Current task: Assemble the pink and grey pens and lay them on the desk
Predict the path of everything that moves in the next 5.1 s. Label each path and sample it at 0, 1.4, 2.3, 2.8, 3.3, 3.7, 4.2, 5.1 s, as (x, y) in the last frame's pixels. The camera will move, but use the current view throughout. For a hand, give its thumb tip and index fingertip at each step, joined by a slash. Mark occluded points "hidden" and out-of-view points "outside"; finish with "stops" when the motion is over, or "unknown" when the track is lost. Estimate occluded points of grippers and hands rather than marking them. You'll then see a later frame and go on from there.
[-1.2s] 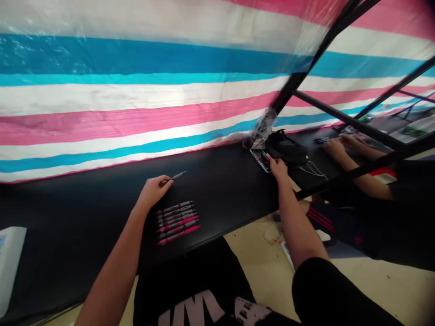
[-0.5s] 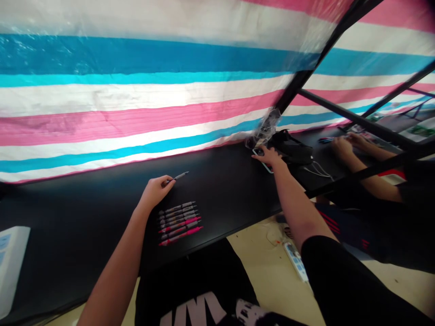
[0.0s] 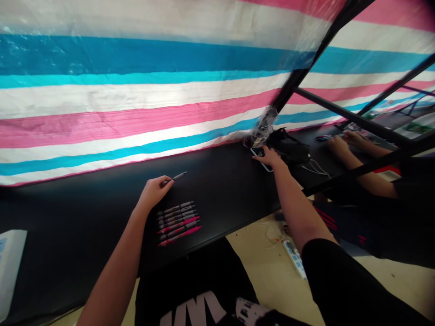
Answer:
grey pen: (174, 178) (174, 180) (175, 178) (183, 171) (180, 174) (180, 174) (179, 175) (176, 182)
left hand: (173, 182)/(172, 183) (172, 184)/(174, 182) (172, 180)/(172, 180) (167, 179)/(169, 175) (169, 177)/(173, 175) (173, 181)/(175, 177) (171, 180)/(173, 173) (174, 184)/(178, 180)
right hand: (252, 157)/(261, 147) (180, 178)/(183, 175) (186, 172)/(184, 173) (188, 174)/(190, 171) (190, 171)/(189, 173) (190, 171)/(190, 172) (190, 171)/(190, 172) (182, 181)/(183, 179)

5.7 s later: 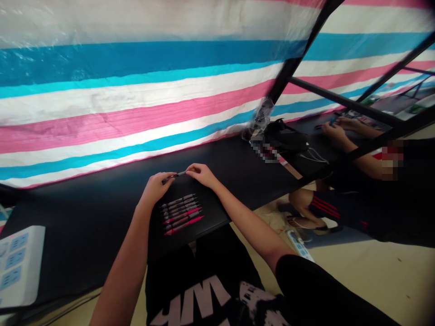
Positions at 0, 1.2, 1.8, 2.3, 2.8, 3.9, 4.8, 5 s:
grey pen: (176, 176) (176, 178) (176, 179) (173, 176) (160, 178) (151, 180) stops
left hand: (174, 178)/(177, 174) (176, 180)/(177, 176) (176, 181)/(178, 177) (176, 176)/(173, 175) (141, 166)/(150, 179) (128, 174)/(136, 184) (131, 174)/(137, 183) (131, 173)/(138, 180)
right hand: (186, 172)/(187, 173) (186, 171)/(188, 176) (185, 176)/(186, 175) (185, 170)/(189, 178) (179, 180)/(182, 182) stops

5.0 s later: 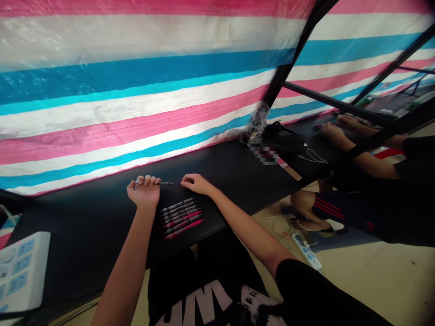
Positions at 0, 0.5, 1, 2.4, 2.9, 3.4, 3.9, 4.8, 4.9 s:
grey pen: (154, 183) (155, 183) (152, 183) (155, 183) (153, 183) (153, 183) (157, 184) (171, 176) (172, 176)
left hand: (133, 178)/(139, 185) (135, 177)/(140, 185) (130, 180)/(138, 186) (134, 180)/(138, 187) (132, 180)/(139, 187) (131, 179)/(138, 187) (138, 179)/(141, 187) (164, 173)/(166, 175) (167, 177)/(166, 178)
right hand: (181, 183)/(182, 185) (181, 184)/(182, 186) (181, 183)/(183, 185) (182, 183)/(183, 185) (182, 183)/(183, 185) (182, 183)/(183, 185) (181, 184)/(182, 186) (184, 176)/(184, 175) (185, 176)/(185, 176)

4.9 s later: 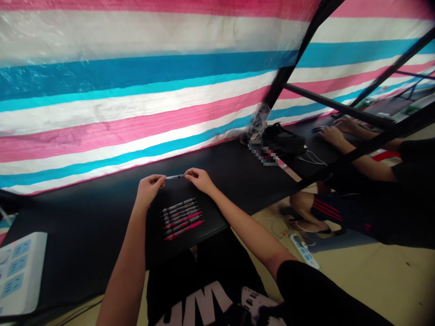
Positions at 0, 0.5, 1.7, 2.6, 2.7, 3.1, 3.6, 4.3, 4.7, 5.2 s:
grey pen: (179, 205) (179, 205) (179, 205) (179, 205) (179, 205) (179, 205) (180, 201) (179, 183) stops
left hand: (167, 177)/(166, 179) (169, 186)/(168, 184) (164, 184)/(165, 184) (163, 182)/(164, 181) (164, 182)/(164, 180) (188, 201)/(186, 199) (185, 200)/(184, 200) (180, 185)/(179, 185) stops
right hand: (186, 176)/(185, 176) (187, 178)/(185, 177) (192, 175)/(188, 176) (191, 174)/(189, 175) (191, 174)/(189, 175) (196, 171)/(193, 172) (196, 171)/(193, 172) (181, 180)/(185, 185) stops

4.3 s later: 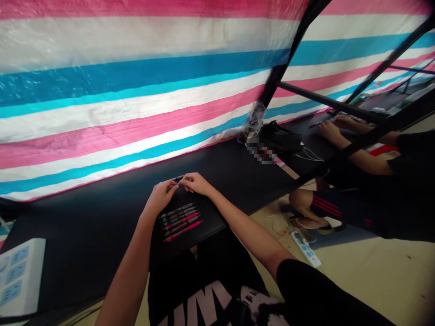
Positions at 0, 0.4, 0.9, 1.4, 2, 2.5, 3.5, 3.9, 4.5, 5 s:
grey pen: (177, 185) (177, 185) (178, 185) (178, 185) (178, 184) (186, 174) (191, 172) (190, 171) (187, 174) (188, 175)
right hand: (179, 181)/(183, 186) (178, 183)/(181, 183) (178, 182)/(182, 185) (178, 182)/(182, 184) (178, 184)/(180, 184) (185, 172)/(186, 172) (190, 172)/(190, 172) (188, 171)/(189, 171) (186, 173)/(186, 173) (184, 176)/(185, 175)

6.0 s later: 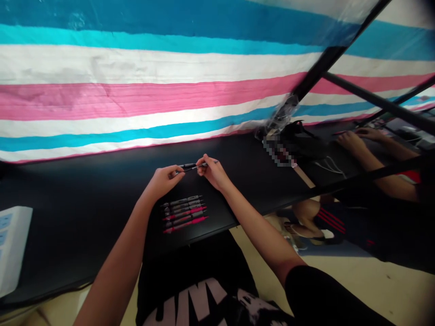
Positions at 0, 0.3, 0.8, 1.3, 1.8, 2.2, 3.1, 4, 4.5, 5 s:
grey pen: (201, 165) (194, 169) (194, 166) (191, 164) (195, 160) (193, 160) (185, 168) stops
left hand: (183, 174)/(183, 175) (184, 175)/(183, 177) (181, 172)/(179, 172) (182, 170)/(179, 169) (171, 160)/(171, 157) (170, 161)/(172, 159) (180, 170)/(180, 168) (178, 169)/(179, 167) (182, 175)/(183, 172) (179, 172)/(179, 169)
right hand: (204, 154)/(198, 164) (195, 163)/(189, 169) (197, 163)/(194, 165) (195, 167)/(193, 163) (199, 164)/(197, 161) (198, 163)/(196, 162) (193, 171)/(188, 168) (192, 172)/(187, 168) (188, 174)/(186, 172) (190, 171)/(190, 168)

